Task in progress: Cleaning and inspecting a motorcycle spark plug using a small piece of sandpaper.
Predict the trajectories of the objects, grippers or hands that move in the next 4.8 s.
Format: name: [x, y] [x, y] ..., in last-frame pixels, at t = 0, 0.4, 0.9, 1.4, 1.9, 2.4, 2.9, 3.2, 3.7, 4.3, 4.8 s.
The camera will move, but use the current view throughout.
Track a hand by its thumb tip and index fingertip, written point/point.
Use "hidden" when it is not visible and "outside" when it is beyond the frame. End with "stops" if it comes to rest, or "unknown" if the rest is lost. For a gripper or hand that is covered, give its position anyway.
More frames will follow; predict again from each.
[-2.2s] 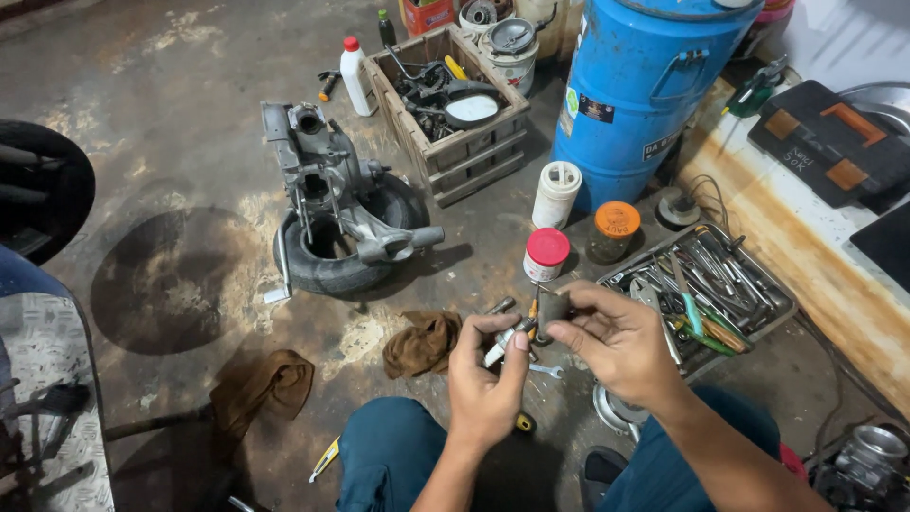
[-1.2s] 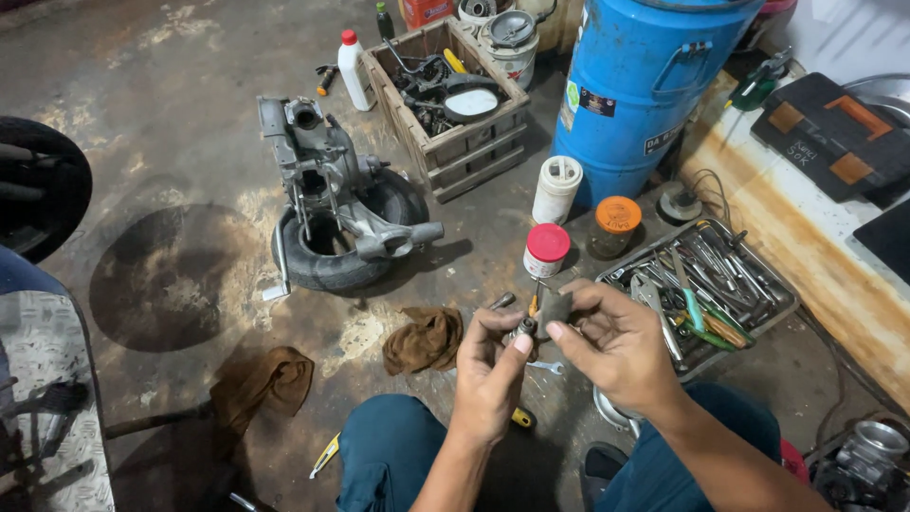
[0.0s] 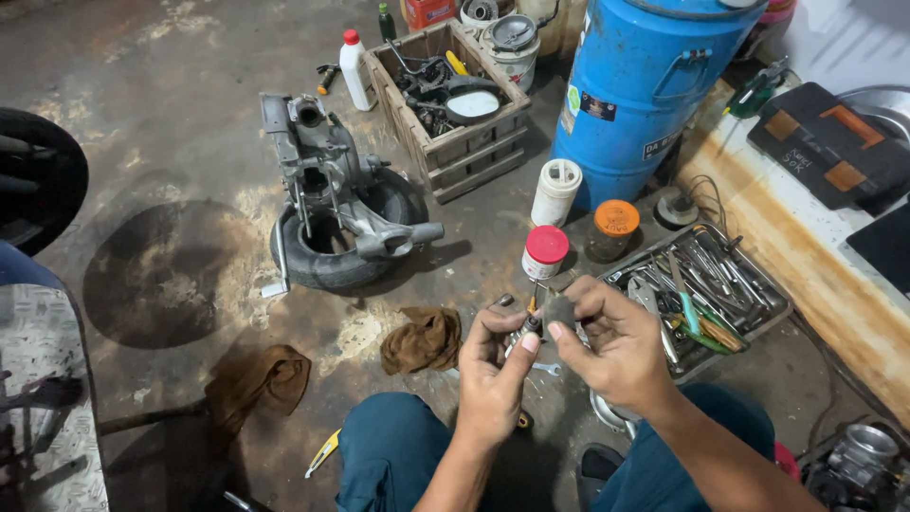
folded gray sandpaper: [559, 313] [559, 313] [560, 308] [562, 314] [565, 321] [566, 324] [599, 293] [598, 315] [585, 307] [571, 300] [576, 310]
left hand: [533, 343]/[525, 327] [537, 344]/[529, 330] [538, 346]/[530, 330] [540, 351]/[535, 336] [542, 357]/[537, 345] [541, 353]/[537, 340] [530, 350]/[541, 330] [528, 357]/[542, 338] [511, 333]/[534, 348] [515, 343]/[525, 312] [530, 345]/[526, 320]
right hand: [556, 337]/[576, 328] [559, 338]/[575, 330] [561, 338]/[580, 325] [564, 339]/[577, 325] [569, 345]/[580, 333] [567, 347]/[584, 336] [596, 316]/[605, 296] [595, 331]/[602, 311] [584, 324]/[586, 303] [566, 320]/[575, 296] [565, 327]/[563, 308]

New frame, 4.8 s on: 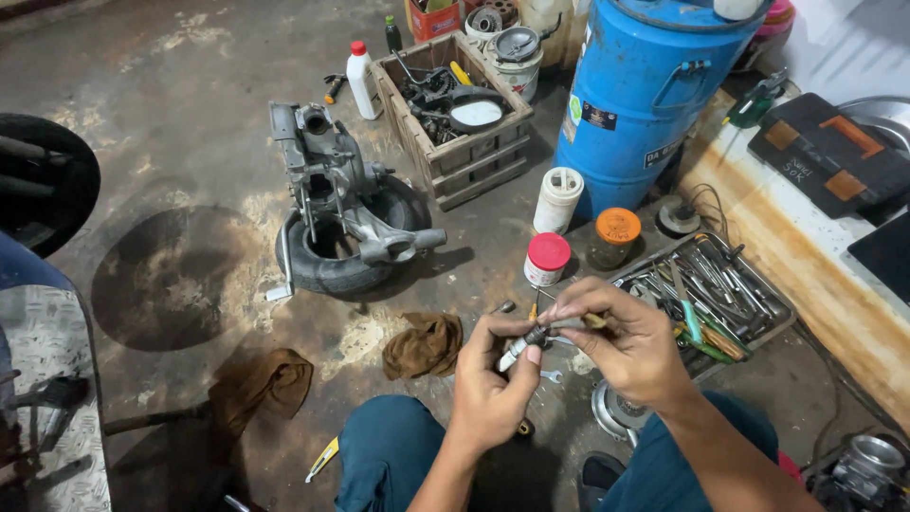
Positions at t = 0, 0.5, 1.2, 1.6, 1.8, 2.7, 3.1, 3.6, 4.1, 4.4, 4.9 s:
folded gray sandpaper: [577, 323] [583, 336] [570, 355] [567, 357] [563, 357] [563, 355] [606, 318] [579, 323] [570, 304] [563, 308] [562, 310]
right hand: [566, 340]/[564, 321] [592, 358]/[566, 328] [553, 350]/[566, 341] [553, 346]/[568, 344] [553, 346]/[569, 345] [559, 341]/[570, 341] [585, 322]/[602, 306] [578, 346]/[573, 321] [572, 340]/[563, 317] [568, 346]/[567, 326] [567, 347]/[571, 333]

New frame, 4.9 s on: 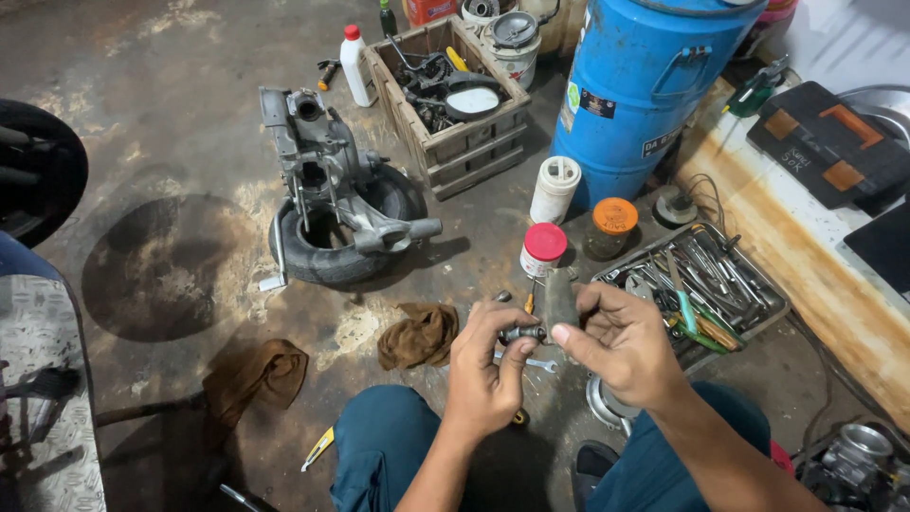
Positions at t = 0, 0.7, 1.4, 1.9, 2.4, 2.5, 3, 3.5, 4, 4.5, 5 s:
folded gray sandpaper: [560, 302] [561, 305] [558, 310] [556, 311] [559, 309] [559, 309] [558, 310] [557, 313] [557, 313] [576, 314] [577, 325]
right hand: [564, 340]/[570, 325] [563, 347]/[579, 336] [564, 350]/[579, 336] [562, 351]/[578, 336] [563, 347]/[580, 331] [564, 345]/[582, 328] [561, 347]/[578, 337] [560, 349]/[579, 336] [563, 350]/[580, 334] [577, 352]/[581, 335] [576, 359]/[572, 340]

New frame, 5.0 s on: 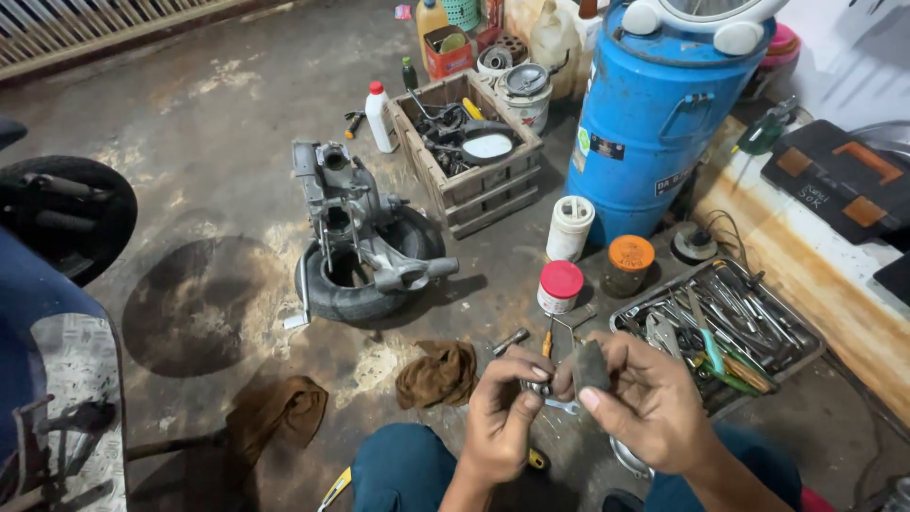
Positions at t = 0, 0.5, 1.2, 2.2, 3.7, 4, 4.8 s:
spark plug: [535, 387] [535, 374] [542, 363] [550, 366] [543, 363] [537, 374] [524, 366]
folded gray sandpaper: [590, 368] [585, 342] [582, 359] [590, 359] [572, 336] [577, 347] [579, 356]
left hand: [541, 394]/[540, 379] [532, 377]/[531, 343] [534, 370]/[537, 353] [548, 376]/[544, 367] [552, 372]/[543, 369] [551, 378]/[543, 367] [536, 377]/[533, 349]
right hand: [592, 403]/[587, 383] [586, 378]/[585, 361] [572, 371]/[575, 351] [602, 382]/[574, 354] [570, 355]/[562, 348] [574, 366]/[575, 352] [584, 376]/[572, 356]

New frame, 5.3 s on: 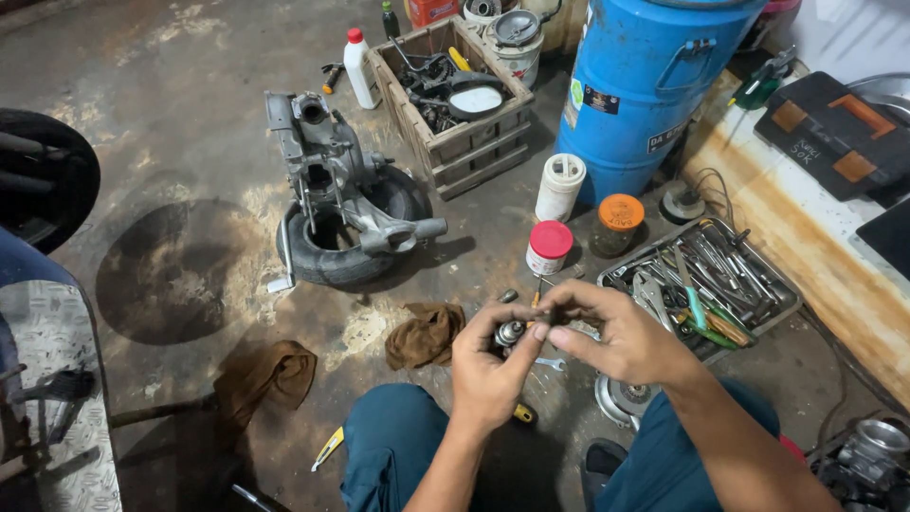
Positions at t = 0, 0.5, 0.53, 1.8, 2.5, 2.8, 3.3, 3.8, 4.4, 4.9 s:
spark plug: [508, 333] [505, 326] [506, 325] [503, 327] [497, 328] [485, 323] [485, 319] [496, 332] [503, 330] [513, 324]
left hand: [542, 333]/[535, 319] [534, 332]/[532, 299] [534, 332]/[531, 300] [539, 333]/[519, 310] [523, 325]/[525, 318] [513, 319]/[513, 311] [516, 311]/[513, 310] [547, 324]/[533, 314] [539, 338]/[530, 305] [521, 334]/[522, 310]
right hand: [555, 340]/[538, 321] [556, 343]/[541, 308] [556, 343]/[540, 308] [561, 326]/[540, 303] [558, 338]/[551, 312] [557, 324]/[553, 309] [547, 323]/[544, 310] [551, 318]/[556, 303] [553, 321]/[545, 309] [560, 328]/[549, 313]

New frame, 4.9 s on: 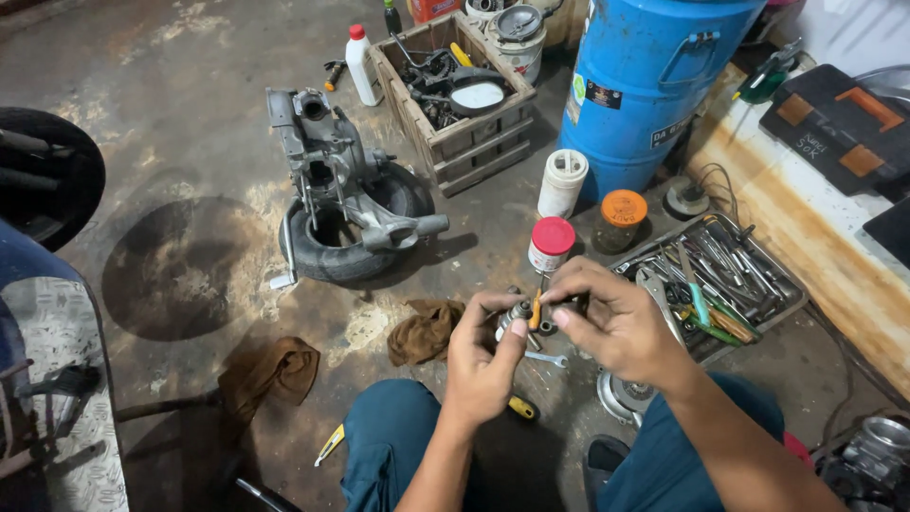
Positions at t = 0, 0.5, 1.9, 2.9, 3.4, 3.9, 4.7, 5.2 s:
left hand: [521, 329]/[521, 305] [516, 326]/[520, 302] [525, 332]/[527, 308] [527, 335]/[532, 315] stops
right hand: [559, 323]/[548, 307] [559, 326]/[554, 292] [563, 320]/[546, 276] [559, 332]/[552, 318] stops

